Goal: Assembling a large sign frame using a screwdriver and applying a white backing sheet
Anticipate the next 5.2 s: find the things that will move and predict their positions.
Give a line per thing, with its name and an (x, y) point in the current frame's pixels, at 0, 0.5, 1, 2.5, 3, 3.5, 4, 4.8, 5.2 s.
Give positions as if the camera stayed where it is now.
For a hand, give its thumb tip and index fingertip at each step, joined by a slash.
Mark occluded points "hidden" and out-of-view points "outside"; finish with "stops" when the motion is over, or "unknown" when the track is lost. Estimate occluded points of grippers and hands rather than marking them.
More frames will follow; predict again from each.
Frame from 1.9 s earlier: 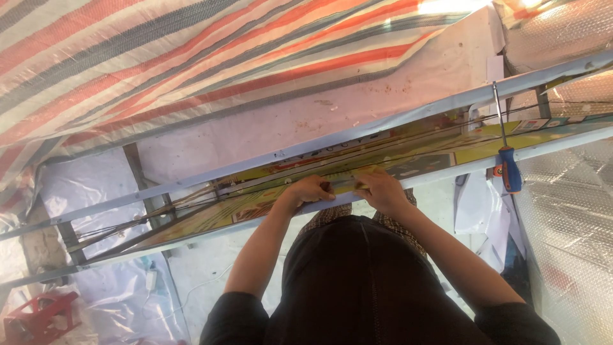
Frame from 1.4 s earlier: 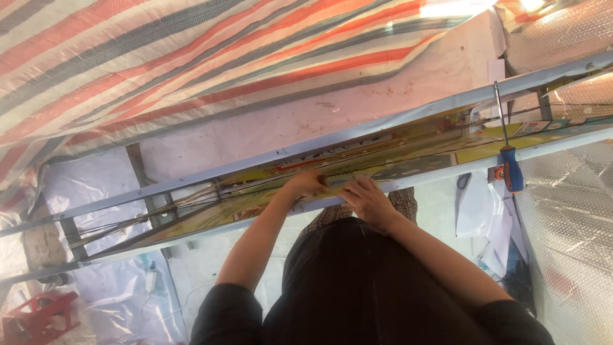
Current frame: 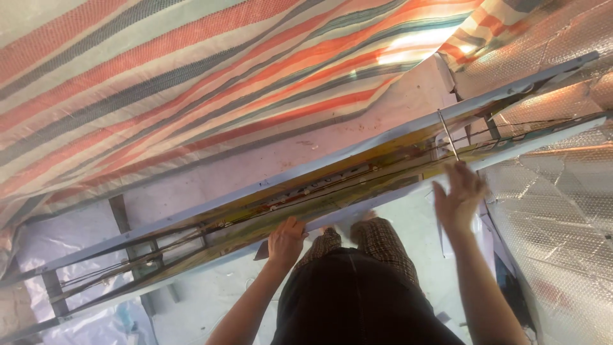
blue and orange screwdriver: (456, 159) (462, 167) (459, 167) (434, 171) stops
dark flat scraper blade: (263, 249) (265, 257) (265, 257) (264, 249) (264, 244) (264, 243) (261, 243) (263, 238) (265, 234)
yellow printed banner sheet with white back: (321, 206) (323, 210) (324, 210) (291, 214) (291, 217) (290, 217) (294, 215) (300, 213) (300, 213)
left hand: (307, 235)/(301, 232) (304, 231)/(301, 233) (305, 233)/(302, 229) (234, 258)/(228, 257) (229, 256)/(224, 257) (223, 256)/(220, 255) (230, 256)/(224, 257) (235, 251)/(226, 245) (252, 250)/(251, 247)
right hand: (434, 177)/(443, 166) (446, 176)/(467, 164) (449, 177)/(463, 160) (266, 248)/(259, 239) (272, 241)/(267, 242) (269, 244)/(266, 241) (264, 242)/(264, 241) (257, 242)/(264, 234) (258, 237)/(261, 230)

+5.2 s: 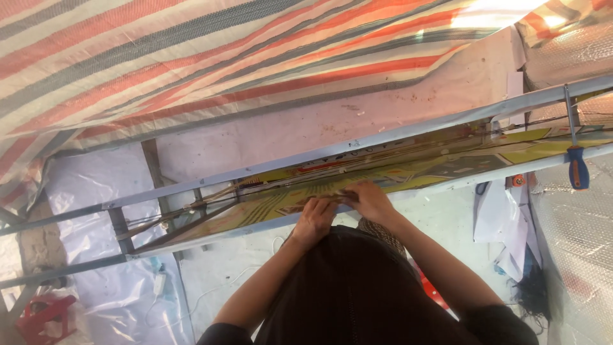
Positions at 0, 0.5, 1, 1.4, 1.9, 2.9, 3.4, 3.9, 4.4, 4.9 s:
dark flat scraper blade: (348, 196) (359, 217) (344, 219) (343, 220) (343, 216) (332, 206) (325, 199) (324, 198) (330, 222) (371, 202)
left hand: (336, 211)/(335, 208) (336, 212)/(333, 207) (335, 211)/(334, 203) (288, 218)/(284, 214) (290, 207)/(287, 206) (304, 210)/(296, 208) (304, 208)/(301, 210) (315, 215)/(315, 209) (317, 215)/(316, 208) (325, 217)/(323, 206)
right hand: (342, 198)/(342, 191) (353, 209)/(351, 199) (341, 213)/(339, 200) (336, 214)/(337, 202) (343, 210)/(337, 201) (332, 209)/(330, 201) (322, 206)/(329, 198) (318, 201)/(331, 204) (327, 215)/(326, 206) (356, 199)/(355, 199)

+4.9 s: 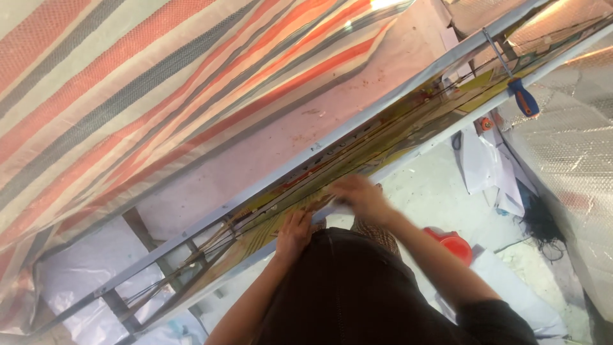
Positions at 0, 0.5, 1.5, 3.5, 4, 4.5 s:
blue and orange screwdriver: (513, 82) (513, 82) (513, 82) (509, 70) (509, 69) (514, 79)
dark flat scraper blade: (352, 196) (379, 167) (401, 174) (498, 91) (522, 74) (446, 106)
yellow printed banner sheet with white back: (369, 168) (356, 175) (360, 176) (353, 170) stops
left hand: (317, 224)/(310, 215) (320, 224)/(311, 215) (373, 185)/(371, 175) unknown
right hand: (335, 199)/(335, 199) (372, 173)/(379, 166) (396, 169)/(395, 164) (497, 94)/(497, 77) (519, 79)/(520, 59) (429, 101)/(427, 106)

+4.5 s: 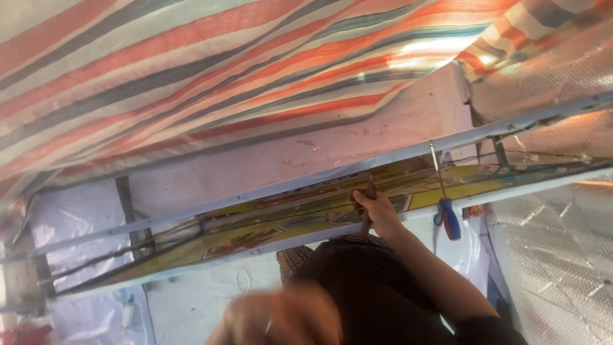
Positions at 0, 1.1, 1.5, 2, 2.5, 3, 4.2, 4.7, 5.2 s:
dark flat scraper blade: (368, 203) (321, 193) (262, 195) (231, 197) (218, 213) (214, 214) hidden hidden (249, 222)
left hand: outside (270, 190)/(276, 194) (216, 207)/(227, 206) (200, 208)/(210, 212) (212, 206)/(218, 211) (166, 216)/(179, 223) (135, 223)/(151, 228) (154, 229)/(158, 240) (226, 209)/(233, 196)
right hand: (354, 193)/(351, 196) (308, 182)/(314, 186) (268, 198)/(252, 186) (235, 199)/(232, 191) (225, 203)/(225, 201) (219, 207)/(222, 203) (187, 213)/(189, 210) (185, 220)/(172, 208) (250, 203)/(247, 219)

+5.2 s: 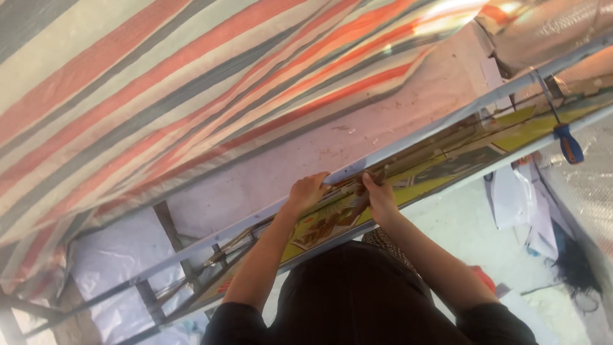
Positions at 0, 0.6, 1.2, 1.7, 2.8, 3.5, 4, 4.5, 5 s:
blue and orange screwdriver: (560, 126) (560, 126) (560, 126) (560, 126) (560, 126) (570, 126) (558, 132) (557, 123) outside
dark flat scraper blade: (366, 190) (374, 175) (425, 149) (441, 143) (500, 121) (607, 138) (590, 145) (578, 133) outside
left hand: (328, 187)/(328, 174) (343, 181)/(341, 165) (393, 154)/(392, 142) (388, 160)/(385, 145) (456, 122)/(457, 109) outside outside (505, 237)/(502, 212) (577, 105)/(572, 94)
right hand: (364, 170)/(361, 188) (361, 167)/(358, 174) (410, 138)/(408, 146) (434, 129)/(427, 139) (496, 110)/(486, 114) (579, 138)/(577, 132) (581, 144)/(595, 130) (574, 138)/(575, 120) outside

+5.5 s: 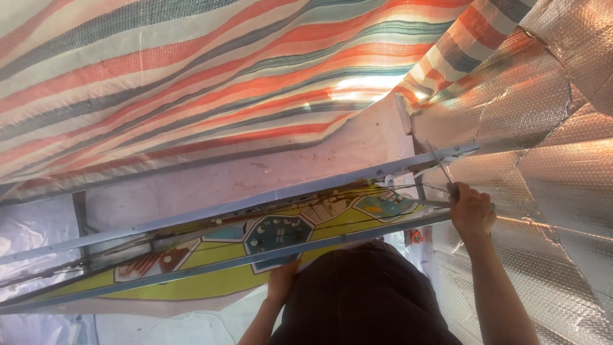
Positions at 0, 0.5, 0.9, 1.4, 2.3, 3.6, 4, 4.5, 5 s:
dark flat scraper blade: (454, 193) (462, 195) (464, 196) (426, 222) (365, 263) (362, 232) (380, 228) (340, 230) (337, 228)
yellow printed banner sheet with white back: (259, 251) (268, 244) (266, 246) (266, 241) (258, 242) (257, 240) (250, 243) stops
left hand: (296, 262)/(297, 263) (311, 265)/(313, 264) (319, 263)/(316, 261) (314, 245)/(313, 249) (319, 242)/(317, 247) (330, 237)/(321, 238) (330, 237)/(323, 235) (327, 237)/(326, 235) (322, 228)/(323, 221)
right hand: (451, 198)/(457, 190) (459, 199)/(467, 179) (459, 199)/(462, 178) (370, 254)/(363, 247) (364, 258)/(366, 259) (365, 231)/(364, 228) (347, 226)/(342, 227) (342, 235)/(340, 226) (334, 234)/(337, 223)

